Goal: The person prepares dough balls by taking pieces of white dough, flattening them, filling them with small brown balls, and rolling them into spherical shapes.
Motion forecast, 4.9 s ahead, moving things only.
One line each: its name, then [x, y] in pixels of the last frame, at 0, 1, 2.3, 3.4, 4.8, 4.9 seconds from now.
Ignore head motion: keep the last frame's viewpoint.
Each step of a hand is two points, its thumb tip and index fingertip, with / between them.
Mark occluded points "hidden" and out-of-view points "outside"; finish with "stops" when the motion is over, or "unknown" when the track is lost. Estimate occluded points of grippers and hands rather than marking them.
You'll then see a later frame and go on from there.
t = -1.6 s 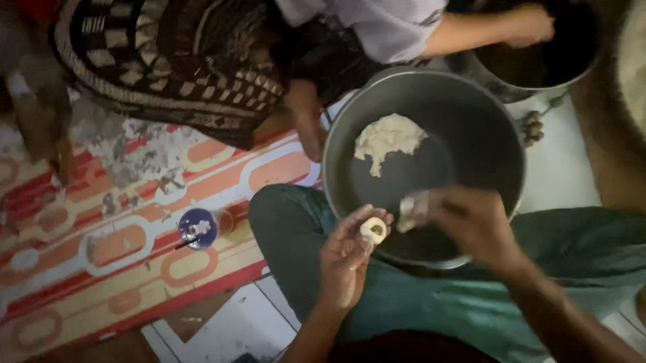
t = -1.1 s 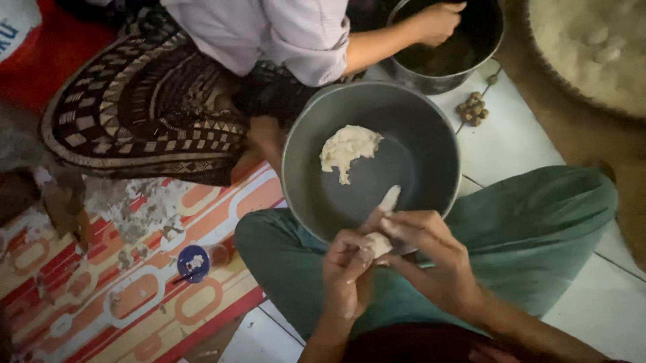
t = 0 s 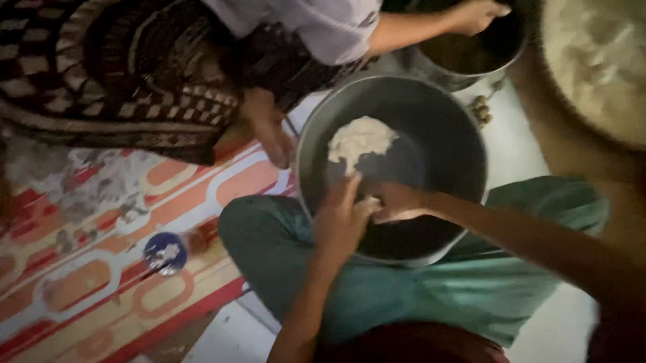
white dough piece: [371, 204] hidden hidden [388, 213] [429, 256] [426, 269]
left hand: [369, 198]/[358, 175] [424, 211]/[415, 191] [386, 213]/[391, 208] [383, 217]/[383, 209] [426, 279]/[421, 233] [421, 284]/[423, 242]
right hand: [377, 221]/[369, 207] [409, 206]/[418, 169] [385, 238]/[384, 200] [517, 97]/[526, 88] [430, 275]/[447, 260] [430, 283]/[453, 258]

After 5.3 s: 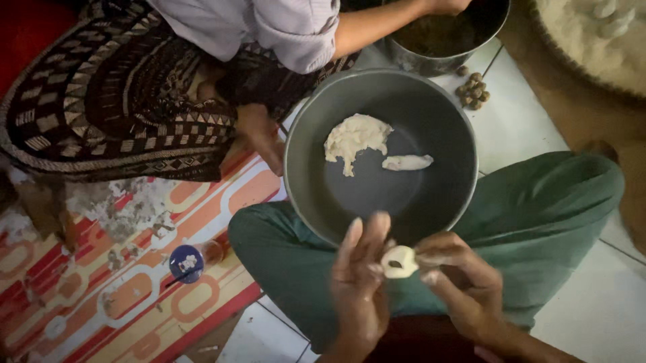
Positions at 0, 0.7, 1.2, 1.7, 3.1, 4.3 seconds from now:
white dough piece: [399, 262] [418, 239] hidden hidden hidden hidden
white dough piece: [407, 162] [407, 162] [398, 157] [398, 202] [400, 225] [371, 204]
left hand: [383, 270]/[381, 233] [384, 239]/[396, 212] [339, 197]/[335, 180] [385, 198]/[377, 182] [374, 206]/[382, 194] [372, 205]/[372, 192]
right hand: [422, 280]/[422, 260] [425, 243]/[430, 219] [407, 158]/[407, 146] [387, 208]/[386, 186] [395, 238]/[398, 213] [476, 114]/[486, 96]

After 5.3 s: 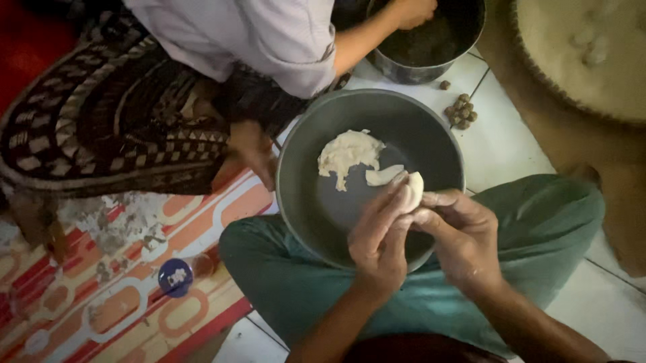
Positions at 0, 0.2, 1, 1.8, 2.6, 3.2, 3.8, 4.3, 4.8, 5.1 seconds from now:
white dough piece: [411, 192] [409, 215] [404, 284] [404, 265] hidden hidden hidden hidden hidden hidden
white dough piece: [384, 175] [384, 175] [384, 175] [384, 175] [385, 180] [370, 232] [375, 216] [363, 215] [368, 216] [372, 217]
white dough piece: hidden hidden hidden hidden hidden hidden hidden [416, 219] [394, 177] [394, 177]
left hand: [404, 215]/[400, 194] [406, 238]/[388, 216] [389, 299]/[393, 287] [380, 273]/[383, 237] [341, 214]/[333, 196] [340, 227]/[343, 195] [332, 193]/[336, 168] [350, 205]/[368, 211] [341, 265]/[332, 224] [372, 205]/[362, 177]
right hand: [429, 212]/[422, 199] [421, 229]/[418, 211] [416, 304]/[420, 285] [428, 269]/[426, 242] [388, 185]/[391, 173] [377, 221]/[370, 190] [379, 239]/[379, 211] [401, 228]/[404, 208] [338, 241]/[348, 210] [386, 228]/[387, 191]

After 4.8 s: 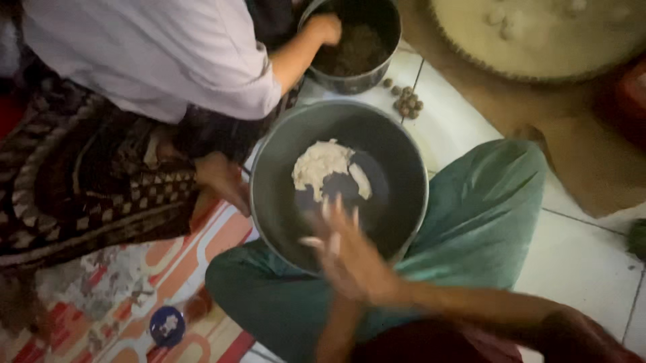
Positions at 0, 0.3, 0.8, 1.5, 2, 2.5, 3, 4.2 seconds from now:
white dough piece: [344, 217] [348, 215] [355, 213] [351, 209] [369, 221] [376, 287] [385, 260] hidden
small brown filling ball: hidden hidden hidden hidden [394, 222] [391, 281] [398, 263] hidden
left hand: [323, 271]/[311, 234] [339, 208]/[329, 184] [354, 217]/[357, 209] [363, 220]/[355, 208] [378, 240]/[349, 217] [380, 285]/[387, 265] [372, 279]/[380, 249] [317, 222]/[310, 208]
right hand: [324, 249]/[328, 217] [359, 227]/[354, 191] [411, 111]/[414, 96] [412, 113]/[408, 102] [399, 220]/[393, 208] [400, 292]/[408, 266] [402, 280]/[407, 250] [358, 183]/[360, 165]

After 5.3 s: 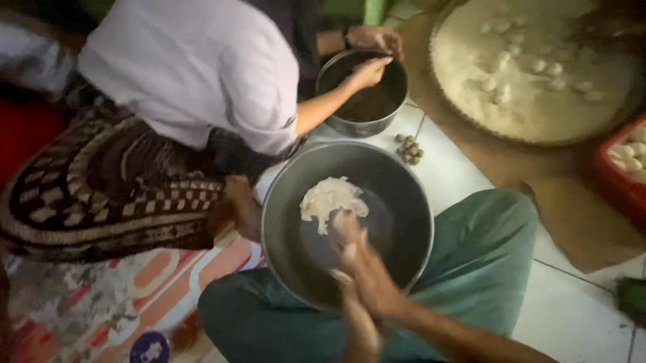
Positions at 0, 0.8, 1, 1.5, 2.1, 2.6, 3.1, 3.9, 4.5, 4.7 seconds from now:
white dough piece: hidden [372, 256] [357, 257] [350, 264] [404, 231] [390, 321] [390, 298] hidden hidden hidden
white dough piece: hidden hidden hidden hidden hidden hidden hidden hidden [358, 229] [361, 243]
small brown filling ball: hidden hidden hidden hidden hidden [393, 319] [392, 304] hidden hidden hidden
left hand: [342, 282]/[342, 253] [366, 265]/[367, 245] [351, 258]/[355, 248] [353, 263]/[352, 256] [403, 248]/[396, 226] [391, 328]/[389, 296] [376, 315]/[376, 280] [318, 261]/[303, 237] [338, 247]/[327, 227] [353, 251]/[354, 237]
right hand: [345, 266]/[339, 231] [381, 257]/[380, 244] [395, 211]/[400, 193] [402, 146]/[403, 137] [414, 245]/[403, 236] [401, 333]/[413, 295] [404, 318]/[403, 290] [438, 210]/[423, 209] [365, 236]/[364, 219] [363, 251]/[360, 234]

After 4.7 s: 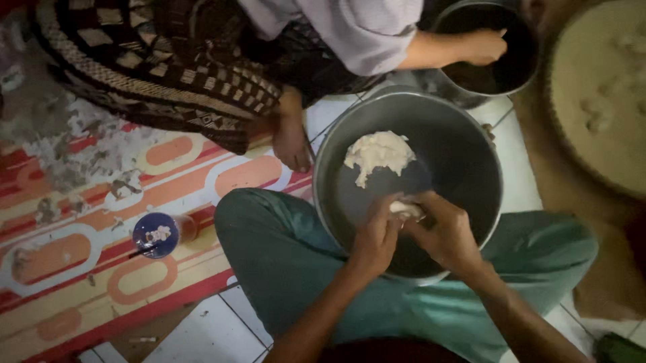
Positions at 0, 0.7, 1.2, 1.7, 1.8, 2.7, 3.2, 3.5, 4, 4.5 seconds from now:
white dough piece: [406, 210] [421, 219] [432, 226] [385, 221] [383, 225] [461, 184] [433, 240] [427, 270] [462, 261] [428, 239]
small brown filling ball: hidden hidden hidden hidden hidden [479, 188] [436, 239] [446, 247] [465, 263] hidden
left hand: [395, 215]/[398, 200] [375, 233]/[398, 202] [402, 188]/[408, 170] [388, 219]/[388, 213] [389, 221]/[389, 216] [451, 203]/[455, 176] [434, 264]/[425, 225] [414, 273]/[425, 255] [445, 270]/[449, 241] [412, 237]/[409, 205]
right hand: [405, 219]/[408, 200] [398, 240]/[402, 200] [431, 233]/[436, 215] [475, 134]/[478, 124] [469, 136]/[471, 130] [490, 196]/[491, 184] [437, 253]/[451, 237] [430, 286]/[452, 262] [457, 283]/[482, 256] [445, 245]/[448, 222]

